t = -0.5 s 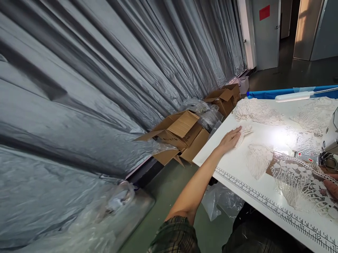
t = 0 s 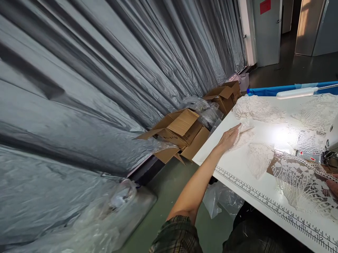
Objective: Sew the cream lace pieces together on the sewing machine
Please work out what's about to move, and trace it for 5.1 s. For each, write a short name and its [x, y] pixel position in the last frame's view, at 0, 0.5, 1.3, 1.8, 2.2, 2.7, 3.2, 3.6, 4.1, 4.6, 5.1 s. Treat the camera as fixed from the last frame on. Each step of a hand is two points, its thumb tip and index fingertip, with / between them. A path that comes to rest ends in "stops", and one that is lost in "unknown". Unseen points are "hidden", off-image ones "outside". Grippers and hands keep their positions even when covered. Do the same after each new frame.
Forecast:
cream lace piece: hidden [303, 179] [304, 170] [297, 163] [300, 166] [302, 167] [301, 166] [303, 166] [302, 166] [302, 163] [303, 161]
left hand: [240, 128]/[245, 130] [255, 139]/[257, 129] [315, 175]/[317, 166] [321, 175]/[322, 173] [315, 172]/[309, 175] [314, 173]/[315, 176] [315, 173]/[312, 176] [318, 172]/[316, 168] [318, 172]/[317, 166] [317, 167]/[319, 162] [316, 166]/[319, 162]

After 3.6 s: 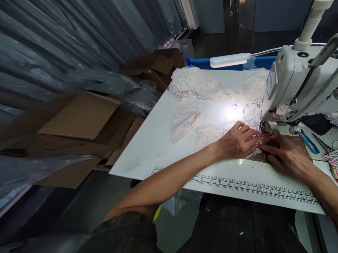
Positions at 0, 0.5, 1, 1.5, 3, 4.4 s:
cream lace piece: [247, 141] [246, 141] [246, 138] [247, 136] [247, 132] [247, 133]
left hand: [257, 143]/[256, 139] [257, 143]/[257, 137] [256, 139]/[258, 133] stops

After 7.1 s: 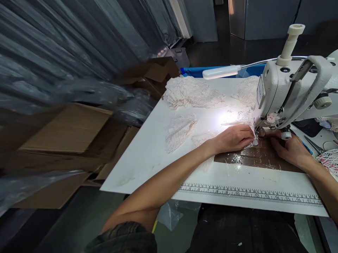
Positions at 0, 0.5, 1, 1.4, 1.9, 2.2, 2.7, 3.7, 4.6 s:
cream lace piece: [242, 129] [242, 128] [241, 129] [242, 130] [241, 129] [242, 127] [240, 124] [239, 121] [246, 123]
left hand: [254, 139]/[254, 140] [256, 139]/[252, 140] [252, 146]/[253, 144] [251, 146]/[252, 144] [251, 146]/[252, 144] [252, 148]/[251, 145] [251, 147]/[250, 145] [253, 146]/[251, 134] [255, 108]/[254, 108]
right hand: [272, 139]/[269, 140] [269, 140]/[261, 137] [265, 145]/[255, 137] [267, 142]/[258, 135] [265, 145]/[255, 137] [264, 147]/[254, 142] [263, 147]/[254, 141] [270, 133]/[266, 140] [273, 149]/[268, 142]

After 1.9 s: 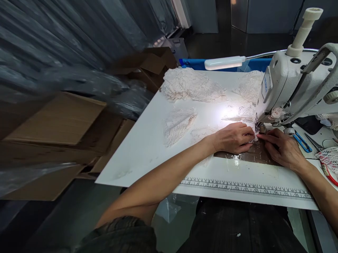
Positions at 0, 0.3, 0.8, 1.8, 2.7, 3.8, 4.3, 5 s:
cream lace piece: [242, 124] [242, 123] [240, 119] [239, 116] [247, 118] stops
cream lace piece: [201, 137] [201, 137] [201, 137] [201, 137] [201, 137] [201, 137] [205, 143] [243, 184]
left hand: [252, 142]/[253, 140] [253, 144]/[251, 141] [252, 143]/[251, 141] [253, 142]/[252, 130] [256, 103]/[256, 104] [208, 129]/[208, 129] [205, 127]/[204, 129] [251, 168]/[258, 157]
right hand: [266, 141]/[256, 134] [265, 143]/[255, 138] [263, 143]/[255, 137] [271, 130]/[267, 136] [274, 146]/[269, 138] [274, 151]/[269, 141] [276, 146]/[269, 141] [273, 155]/[258, 142]

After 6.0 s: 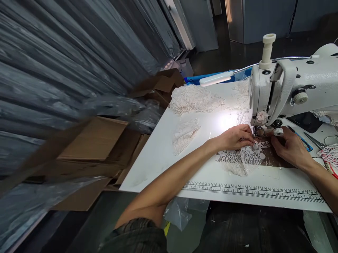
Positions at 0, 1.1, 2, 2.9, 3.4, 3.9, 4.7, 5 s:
cream lace piece: [243, 156] [239, 145] stops
left hand: [253, 145]/[254, 144] [249, 133]/[249, 131] [246, 148]/[244, 150] [249, 151]/[249, 151] [250, 152]/[248, 152] stops
right hand: [274, 137]/[270, 142] [252, 148]/[256, 143] [260, 147]/[252, 128] [261, 160]/[251, 155] [260, 144]/[251, 138] [266, 141]/[259, 135] [265, 142]/[258, 137] [266, 147]/[254, 146]

